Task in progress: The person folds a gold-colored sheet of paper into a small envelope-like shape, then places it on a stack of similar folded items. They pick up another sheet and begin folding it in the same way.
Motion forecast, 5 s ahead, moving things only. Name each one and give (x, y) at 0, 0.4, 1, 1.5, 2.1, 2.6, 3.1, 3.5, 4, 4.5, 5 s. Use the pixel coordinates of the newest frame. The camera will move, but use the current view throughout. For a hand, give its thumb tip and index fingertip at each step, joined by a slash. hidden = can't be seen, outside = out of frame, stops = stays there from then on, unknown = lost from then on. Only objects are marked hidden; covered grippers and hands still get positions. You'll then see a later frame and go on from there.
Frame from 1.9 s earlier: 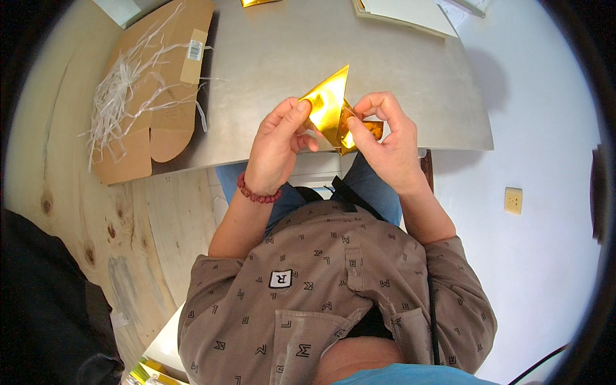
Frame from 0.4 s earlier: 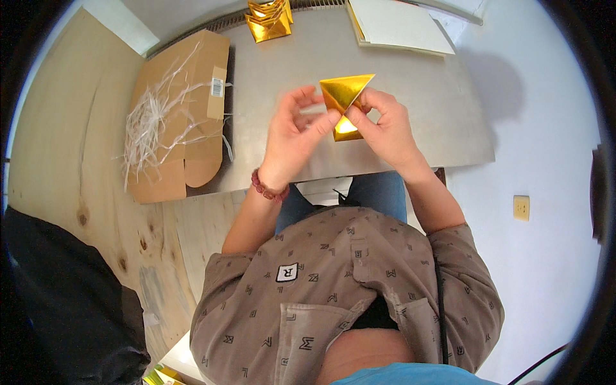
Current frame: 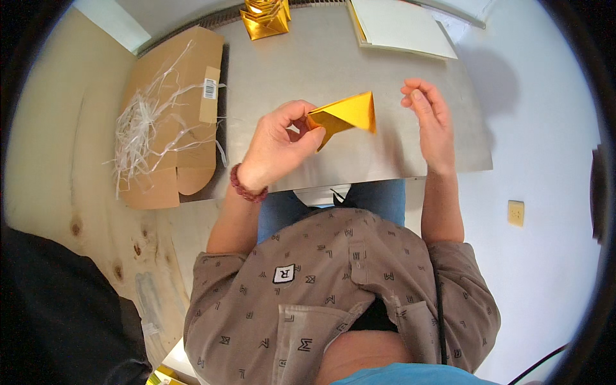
folded gold paper ingot: (340, 116) (358, 135) (366, 141) (363, 151) (360, 153) (365, 152) (361, 137) (347, 132) (343, 107) (352, 111) (353, 112)
left hand: (323, 131)/(323, 123) (341, 132)/(339, 127) (349, 129)/(342, 130) (353, 137)/(347, 131) (348, 125)/(343, 132) (353, 138)/(351, 141) (341, 127)/(339, 133) (321, 107)/(333, 119) (361, 130)/(363, 118) (368, 140)/(372, 132) (368, 140)/(368, 144)
right hand: (404, 93)/(397, 82) (371, 124)/(365, 116) (367, 132)/(366, 123) (364, 140)/(369, 136) (365, 139)/(368, 139) (371, 139)/(374, 139) (382, 115)/(376, 122) (378, 133)/(368, 121) (370, 122)/(375, 126) (373, 124)/(380, 127) (370, 122)/(385, 135)

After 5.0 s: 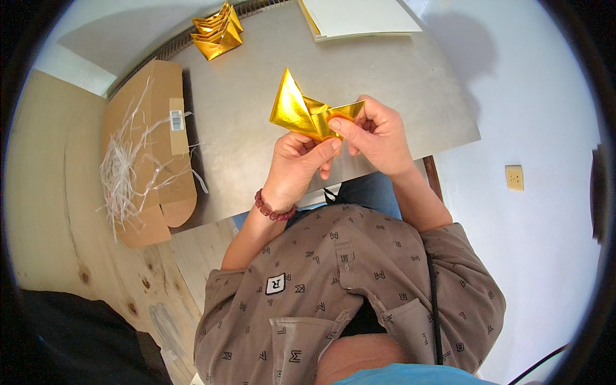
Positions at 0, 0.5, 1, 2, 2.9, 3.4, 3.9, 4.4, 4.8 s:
folded gold paper ingot: (314, 116) (310, 123) (313, 127) (311, 146) (308, 137) (321, 158) (335, 164) (336, 166) (270, 92)
left hand: (335, 141)/(336, 145) (332, 151)/(333, 151) (295, 125)/(302, 124) (268, 129)/(281, 126) (272, 125)/(277, 118) (304, 155)/(305, 151) (316, 160)/(312, 164) (315, 158)/(311, 164) (250, 99)/(256, 101)
right hand: (332, 122)/(352, 131) (363, 91)/(372, 106) (332, 125)/(325, 120) (330, 152)/(332, 142) (328, 148)/(325, 136) (335, 140)/(328, 116) (311, 146)/(319, 145) (313, 127)/(321, 129) (342, 52)/(337, 58)

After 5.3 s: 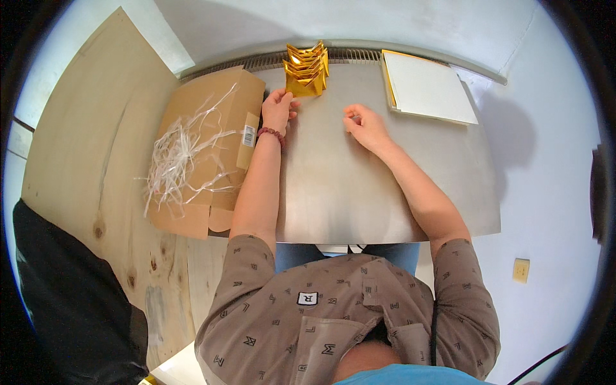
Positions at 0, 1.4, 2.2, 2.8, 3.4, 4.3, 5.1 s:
gold foil sheet with white back: (427, 88) (427, 88) (427, 86) (404, 179) (392, 214) (393, 189) (372, 170)
left hand: (290, 92)/(291, 91) (342, 126)/(340, 119) (373, 172)/(373, 174) (362, 154)/(370, 152) (358, 202)/(375, 196) (340, 198)/(348, 189) (312, 178)/(318, 172)
right hand: (345, 121)/(345, 112) (423, 119)/(422, 103) (429, 107)/(429, 105) (398, 205)/(399, 201) (405, 207)/(405, 204) (433, 163)/(432, 144) (417, 200)/(414, 194)

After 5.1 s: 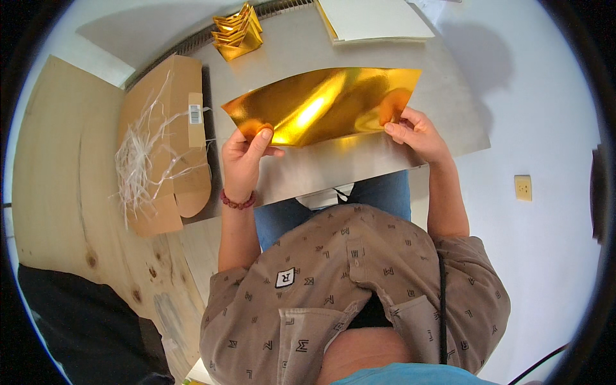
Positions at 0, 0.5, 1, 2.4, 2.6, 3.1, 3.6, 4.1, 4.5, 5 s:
gold foil sheet with white back: (323, 106) (340, 162) (343, 140) (340, 130) (344, 132) (345, 144) (323, 145) (323, 153) stops
left hand: (264, 133)/(268, 126) (281, 184)/(292, 171) (288, 170)/(287, 162) (271, 155)/(268, 141) (256, 135)/(244, 110) (331, 94)/(332, 73) (313, 94)/(308, 94) (326, 101)/(311, 103) (315, 107)/(313, 95) (315, 109)/(318, 96)
right hand: (386, 127)/(382, 122) (395, 160)/(391, 147) (391, 152)/(394, 146) (398, 110)/(394, 104) (399, 107)/(395, 105) (379, 103)/(372, 94) (365, 106)/(363, 89) (352, 104)/(353, 93) unknown

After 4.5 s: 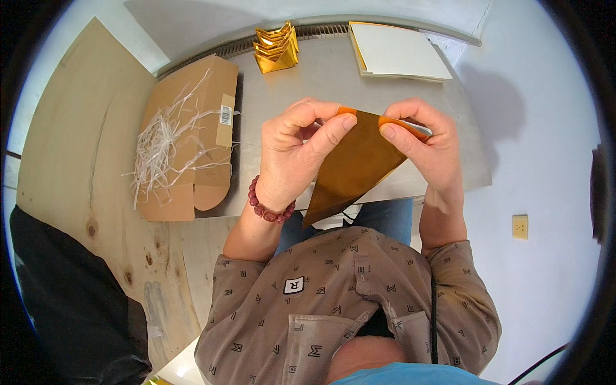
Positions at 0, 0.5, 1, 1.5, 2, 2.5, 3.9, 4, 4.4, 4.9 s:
gold foil sheet with white back: (354, 162) (356, 162) (356, 164) (355, 167) (356, 159) (360, 162) (362, 151) (360, 154) (359, 161) (362, 164)
left hand: (349, 125)/(348, 115) (350, 126)/(354, 116) (351, 131)/(355, 121) (350, 125)/(351, 118) (326, 107)/(324, 110) (320, 103)/(321, 108) (345, 113)/(340, 117) (352, 118)/(348, 119) (356, 124)/(353, 118) (356, 127)/(356, 121)

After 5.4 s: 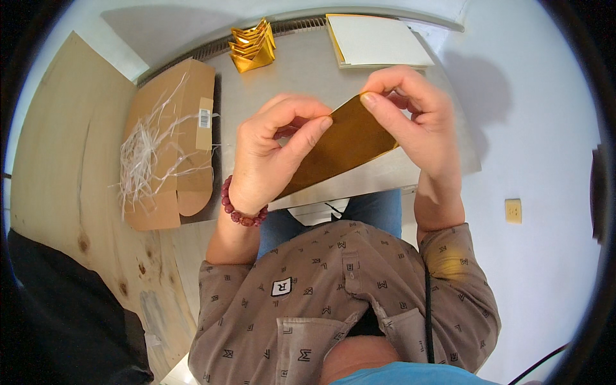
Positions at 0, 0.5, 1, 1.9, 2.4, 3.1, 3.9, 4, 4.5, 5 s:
gold foil sheet with white back: (339, 144) (338, 132) (340, 128) (334, 127) (333, 128) (329, 159) (328, 167) stops
left hand: (325, 125)/(326, 115) (305, 128)/(304, 120) (287, 132)/(284, 125) (269, 131)/(266, 124) (268, 130)/(266, 126) (293, 142)/(290, 145) (276, 158)/(272, 152) (274, 158)/(270, 152) (274, 161)/(271, 151) (284, 162)/(306, 144)
right hand: (365, 99)/(364, 95) (380, 91)/(383, 86) (404, 82)/(406, 75) (440, 78)/(435, 69) (436, 73)/(432, 67) (382, 123)/(383, 122) (385, 132)/(385, 129) (386, 131)/(386, 129) (384, 131)/(385, 130) (381, 134)/(382, 130)

